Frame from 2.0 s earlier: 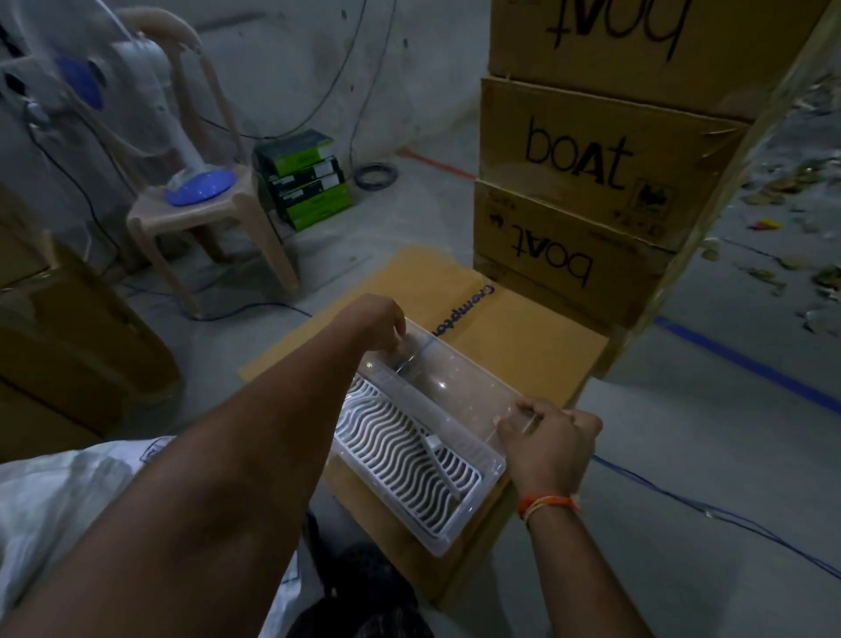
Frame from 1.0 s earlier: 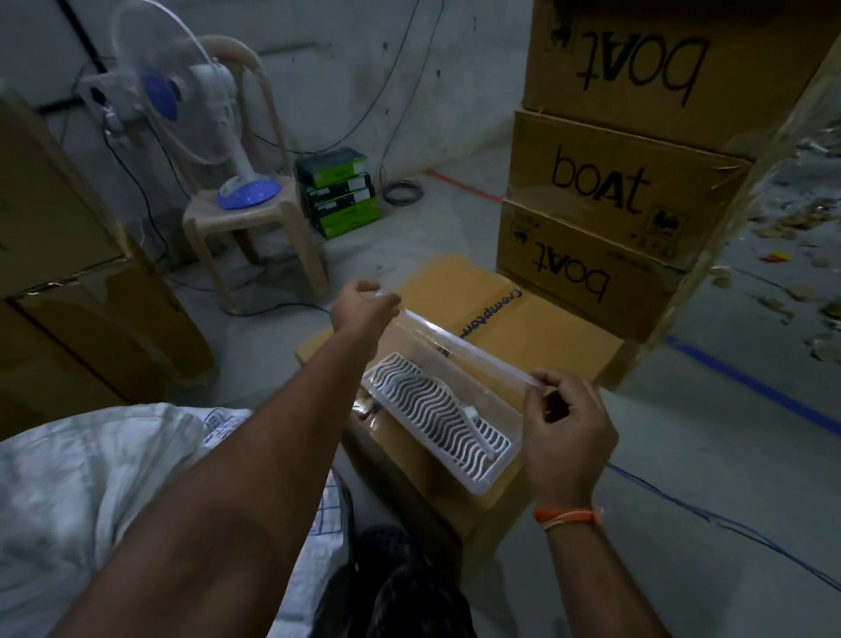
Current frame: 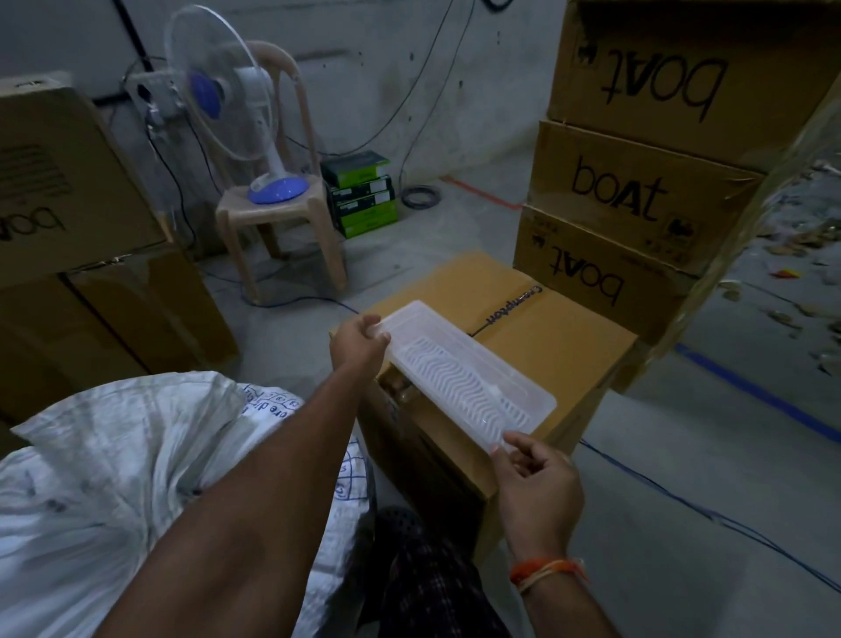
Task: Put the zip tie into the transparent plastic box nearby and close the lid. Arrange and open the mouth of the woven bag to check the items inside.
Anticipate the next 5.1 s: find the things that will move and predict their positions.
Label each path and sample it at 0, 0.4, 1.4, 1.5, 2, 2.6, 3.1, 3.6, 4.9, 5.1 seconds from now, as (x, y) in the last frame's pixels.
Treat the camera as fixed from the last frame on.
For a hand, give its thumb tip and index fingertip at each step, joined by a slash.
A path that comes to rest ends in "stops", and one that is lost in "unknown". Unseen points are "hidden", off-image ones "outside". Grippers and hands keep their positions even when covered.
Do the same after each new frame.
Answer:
transparent plastic box lid: (461, 370) (466, 373) (464, 391) (464, 392) (461, 377) (460, 376) (464, 368) (479, 337) stops
white woven bag with blue print: (151, 493) (151, 493) (151, 493) (151, 493) (151, 493) (151, 493) (151, 493) (151, 493) (151, 493) (231, 537)
left hand: (386, 333)/(376, 319) (390, 334)/(381, 319) (409, 305)/(421, 304) (410, 306)/(418, 303) (395, 333)/(391, 320) (400, 351)/(391, 334) (389, 367)/(383, 354) (220, 525)/(219, 513) (92, 474)/(75, 452) (99, 459)/(79, 439)
right hand: (491, 442)/(502, 433) (497, 442)/(508, 430) (540, 395)/(540, 386) (539, 395)/(540, 386) (537, 418)/(539, 405) (535, 418)/(536, 406) (526, 419)/(527, 404) (332, 510)/(318, 504) (127, 444)/(113, 431) (120, 448)/(114, 426)

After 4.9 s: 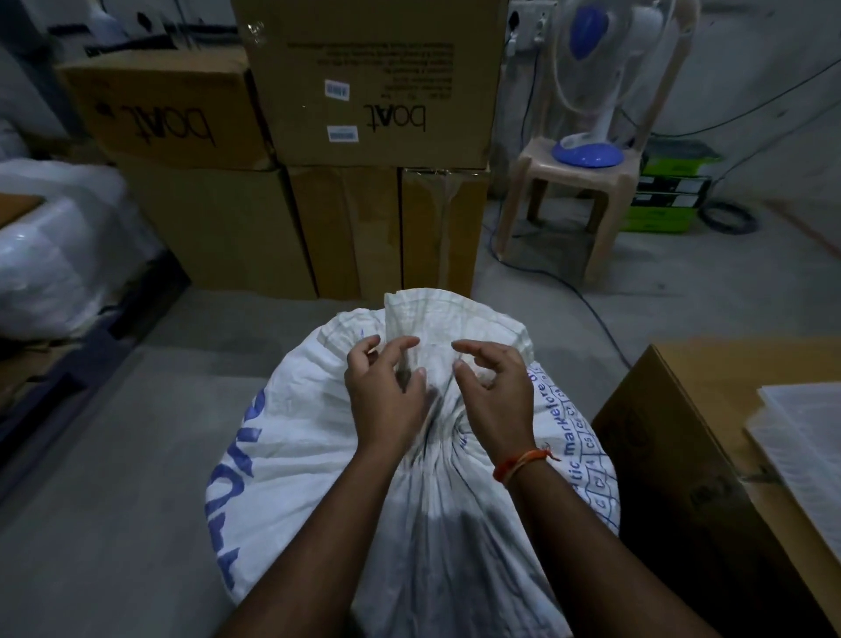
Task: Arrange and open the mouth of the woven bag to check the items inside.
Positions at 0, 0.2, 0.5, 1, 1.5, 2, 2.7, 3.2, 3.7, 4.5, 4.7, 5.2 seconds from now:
white woven bag with blue print: (418, 460) (416, 452) (414, 462) (411, 503) (406, 521) (402, 525) (404, 512) (404, 501) (413, 486) (423, 447) (422, 454) (416, 474)
left hand: (419, 369)/(415, 341) (421, 356)/(413, 329) (413, 379)/(395, 345) (414, 585)/(394, 535) (409, 637)/(393, 584) outside/(388, 591) (320, 515)/(312, 506) (384, 531)/(369, 507) (283, 497)/(289, 434) (262, 398)/(270, 353) (278, 408)/(287, 371) (296, 412)/(295, 385)
right hand: (461, 362)/(457, 343) (439, 356)/(440, 333) (432, 370)/(430, 344) (447, 568)/(451, 533) (459, 631)/(456, 611) (504, 462)/(497, 447) (480, 438)/(469, 424) (478, 442)/(465, 429) (516, 398)/(502, 350) (538, 305)/(544, 320) (527, 324)/(533, 336) (542, 368)/(547, 344)

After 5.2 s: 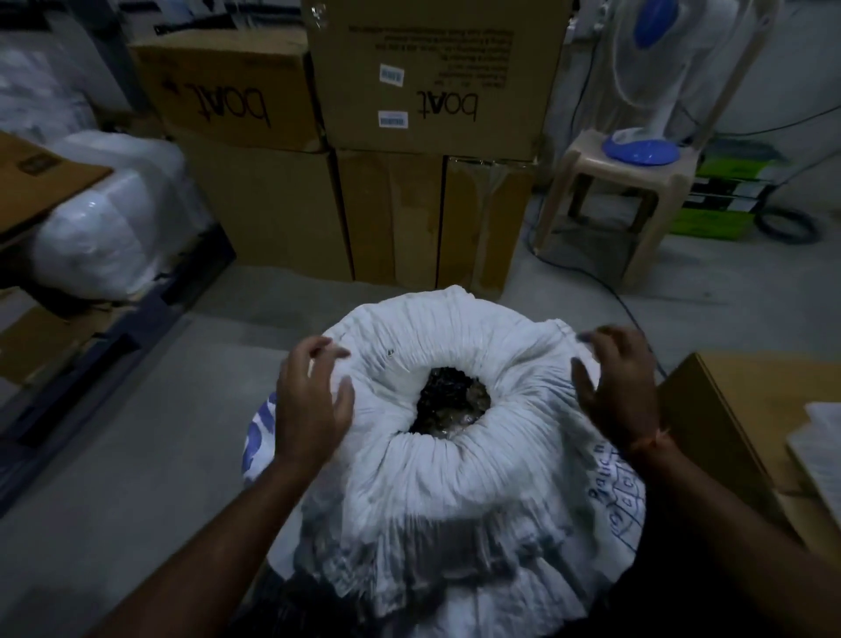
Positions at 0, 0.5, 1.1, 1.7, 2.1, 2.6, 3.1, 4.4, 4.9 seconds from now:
white woven bag with blue print: (447, 454) (442, 469) (442, 502) (438, 519) (441, 489) (442, 482) (442, 481) (440, 479) (440, 490)
left hand: (342, 384)/(343, 358) (385, 578)/(413, 484) outside/(355, 637) (387, 567)/(404, 527) (375, 499)/(376, 478) (361, 500)/(356, 469) (369, 504)/(360, 468) outside/(428, 521) (375, 612)/(376, 595)
right hand: (580, 363)/(587, 340) (526, 564)/(475, 478) outside/(509, 610) (544, 536)/(532, 509) (551, 467)/(559, 453) (527, 511)/(537, 461) (558, 501)/(559, 468) (513, 579)/(481, 532) (542, 604)/(522, 585)

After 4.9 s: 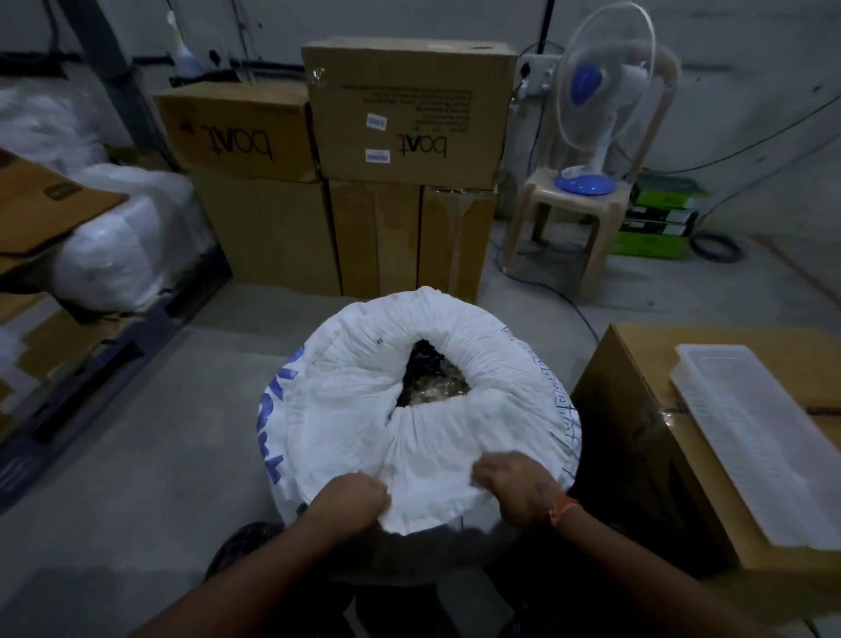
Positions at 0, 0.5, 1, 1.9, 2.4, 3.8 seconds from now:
white woven bag with blue print: (419, 424) (416, 422) (427, 402) (432, 388) (424, 395) (419, 425)
left hand: (370, 514)/(370, 507) (370, 416)/(384, 403) (372, 339)/(375, 332) (375, 311)/(376, 306) (362, 316)/(351, 304) (413, 484)/(398, 426)
right hand: (495, 495)/(482, 491) (464, 405)/(456, 404) (467, 330)/(457, 324) (480, 310)/(495, 312) (495, 317)/(503, 304) (444, 490)/(441, 435)

